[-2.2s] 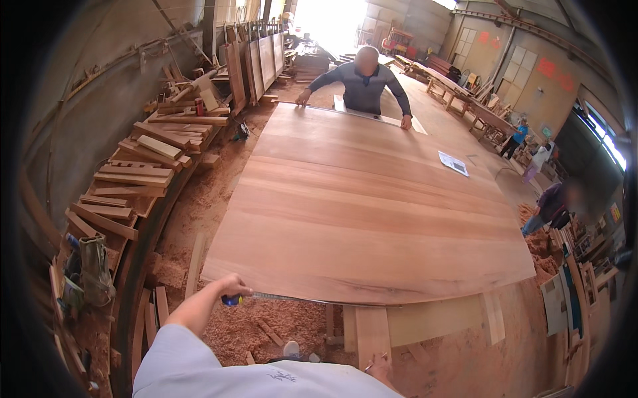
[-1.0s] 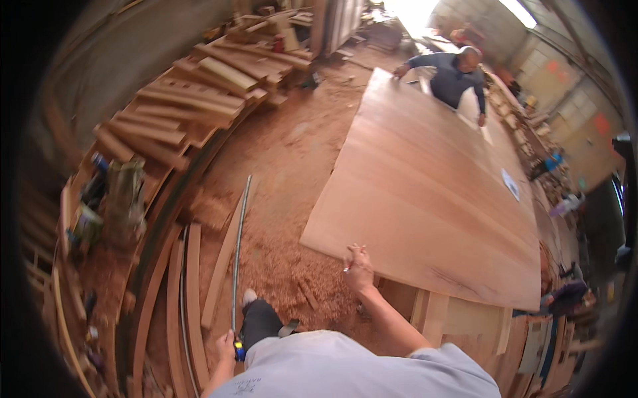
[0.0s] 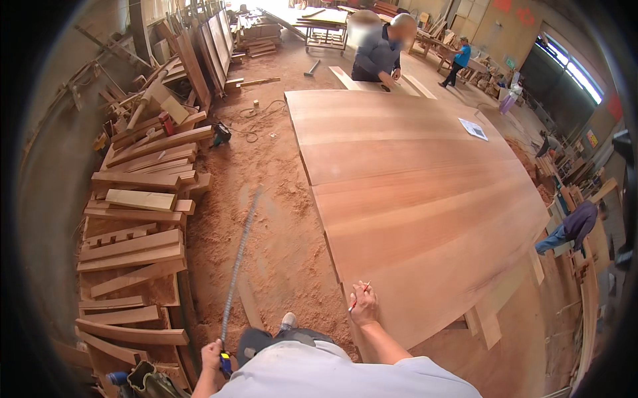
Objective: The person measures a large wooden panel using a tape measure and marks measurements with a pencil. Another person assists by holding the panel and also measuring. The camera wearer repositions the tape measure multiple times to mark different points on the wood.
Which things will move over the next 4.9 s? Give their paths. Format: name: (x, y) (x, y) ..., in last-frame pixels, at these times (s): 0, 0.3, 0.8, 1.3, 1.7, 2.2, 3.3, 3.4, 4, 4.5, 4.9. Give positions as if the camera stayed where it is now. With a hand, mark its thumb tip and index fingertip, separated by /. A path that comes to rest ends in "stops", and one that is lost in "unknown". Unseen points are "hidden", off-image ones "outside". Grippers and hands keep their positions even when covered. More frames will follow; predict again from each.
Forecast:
blue and yellow tape measure: (225, 363) (210, 321) (213, 224) (216, 167) (212, 130) (242, 93) (304, 72) (305, 73) (331, 84) (335, 83) (339, 79)
red pencil: (358, 298) (360, 281) (340, 223) (321, 167) (300, 119) (296, 111) (294, 107) (295, 106) hidden hidden hidden
left hand: (218, 340)/(223, 350) (202, 297)/(208, 308) (214, 205)/(215, 215) (220, 153)/(219, 160) (219, 122)/(216, 127) (247, 92)/(242, 94) (310, 75)/(307, 76) (312, 75)/(309, 77) (337, 88)/(334, 88) (338, 90)/(336, 89) (342, 85)/(340, 84)
right hand: (353, 296)/(355, 285) (356, 279)/(360, 270) (337, 218)/(343, 214) (317, 161)/(320, 164) (298, 118)/(301, 114) (299, 109)/(304, 106) (298, 108)/(303, 110) (298, 107)/(303, 108) (295, 98)/(297, 100) (281, 97)/(278, 97) (281, 98)/(278, 99)

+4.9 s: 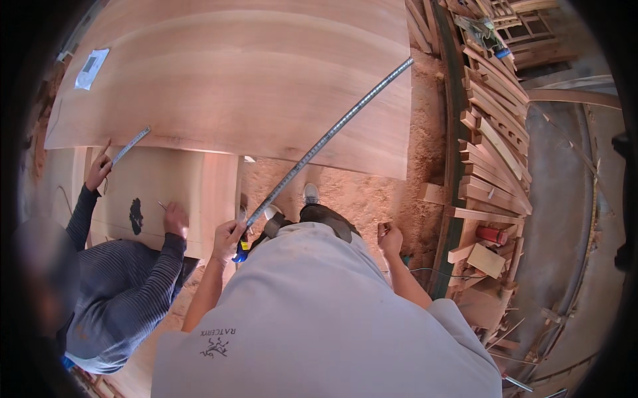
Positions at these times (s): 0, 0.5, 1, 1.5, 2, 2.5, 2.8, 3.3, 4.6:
blue and yellow tape measure: (241, 252) (244, 250) (260, 246) (267, 246) (267, 240) (248, 226) (249, 223) (248, 222) (242, 229)
left hand: (244, 223)/(245, 235) (247, 220)/(248, 233) (261, 215)/(263, 226) (265, 215)/(266, 228) (262, 211)/(265, 217) (238, 200)/(243, 208) (237, 198)/(242, 204) (236, 197)/(242, 204) (230, 203)/(236, 211)
right hand: (380, 223)/(382, 228) (384, 210)/(385, 213) (410, 173)/(412, 172) (412, 167)/(413, 167) (399, 156)/(401, 153) (394, 156)/(397, 151) (395, 158)/(398, 150) (398, 161)/(402, 151) (400, 163)/(400, 155)

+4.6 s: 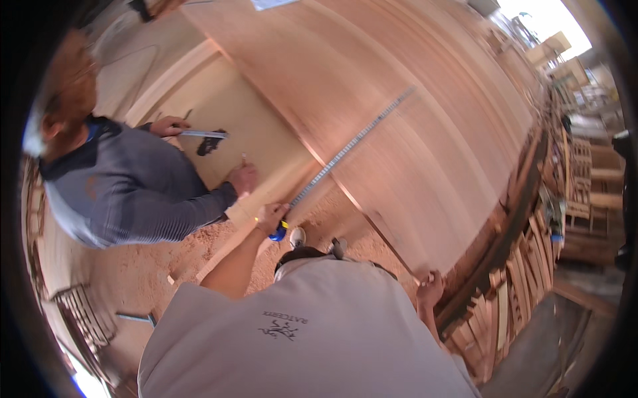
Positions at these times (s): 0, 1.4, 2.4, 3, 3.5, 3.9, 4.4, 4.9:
blue and yellow tape measure: (279, 231) (274, 232) (282, 231) (282, 230) (281, 232) (281, 230) (283, 229) (304, 233)
left hand: (288, 206)/(285, 214) (284, 205)/(281, 216) (292, 207)/(287, 215) (293, 207)/(289, 215) (293, 208)/(291, 214) (293, 208)/(290, 216) (295, 207)/(292, 214) (322, 210)/(317, 219)
right hand: (427, 279)/(432, 273) (426, 280)/(428, 276) (447, 287)/(450, 281) (426, 278)/(419, 275) (424, 278)/(418, 279) (438, 280)/(432, 282) (427, 278)/(431, 271) (418, 246)/(419, 243)

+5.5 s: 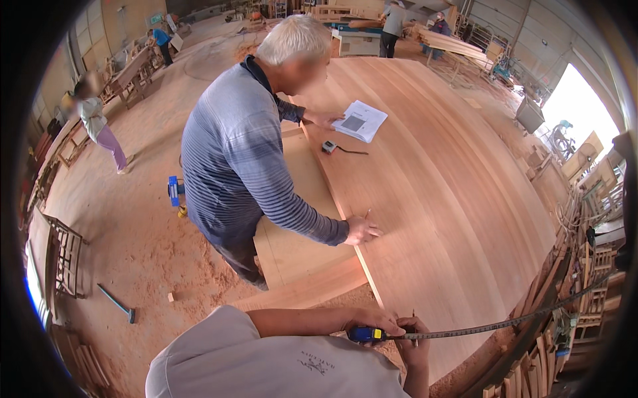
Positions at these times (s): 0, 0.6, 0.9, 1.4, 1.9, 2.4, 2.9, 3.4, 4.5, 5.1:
blue and yellow tape measure: (366, 334) (372, 337) (374, 337) (372, 339) (371, 341) (369, 348) (368, 349) (368, 352) (342, 317) (338, 313)
red pencil: (414, 326) (421, 335) (422, 336) (422, 339) (421, 343) (416, 349) (417, 351) (414, 357) hidden hidden
left hand: (405, 330)/(391, 341) (411, 335)/(398, 347) (410, 335)/(398, 348) (411, 337)/(397, 349) (410, 338)/(394, 350) (404, 348)/(392, 360) (404, 349)/(390, 360) (407, 351)/(385, 366) (376, 302)/(361, 319) (369, 309)/(352, 314)
right hand: (396, 333)/(401, 326) (400, 340)/(409, 336) (400, 340)/(410, 337) (400, 340)/(411, 337) (400, 342)/(409, 338) (397, 352)/(406, 345) (398, 352)/(405, 349) (394, 358)/(404, 352) (393, 362)/(402, 357) (437, 382)/(435, 378)

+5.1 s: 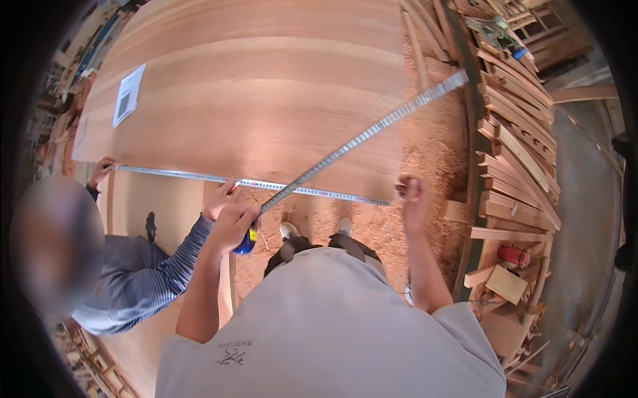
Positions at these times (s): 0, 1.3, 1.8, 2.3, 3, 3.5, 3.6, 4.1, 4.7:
blue and yellow tape measure: (246, 240) (262, 263) (252, 265) (255, 273) (246, 276) (243, 277) (242, 278) (248, 278) (252, 282)
left hand: (259, 208)/(257, 225) (284, 244)/(276, 250) (274, 247)/(267, 253) (277, 256)/(270, 262) (268, 259)/(260, 265) (264, 260)/(255, 269) (264, 260)/(255, 269) (272, 262)/(263, 270) (274, 265)/(265, 273)
right hand: (410, 180)/(405, 178) (406, 226)/(393, 230) (426, 232)/(415, 235) (425, 233)/(415, 235) (403, 213)/(396, 216) (391, 203)/(388, 205) stops

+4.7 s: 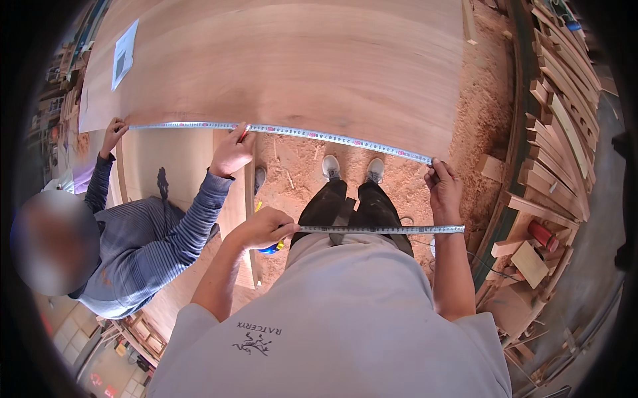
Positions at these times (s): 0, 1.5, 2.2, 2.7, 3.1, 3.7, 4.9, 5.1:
blue and yellow tape measure: (271, 247) (270, 223) (315, 234) (325, 227) (317, 220) stops
red pencil: hidden hidden hidden hidden hidden (442, 146) outside (351, 149)
left hand: (298, 227)/(286, 235) (297, 200)/(291, 210) (333, 211)/(331, 219) (332, 202)/(334, 211) (315, 194)/(321, 204) (307, 195)/(315, 202) stops
right hand: (436, 160)/(435, 162) (438, 145)/(435, 145) (464, 136)/(464, 135) (456, 116)/(455, 113) (450, 103)/(447, 98) (394, 117)/(357, 77) unknown

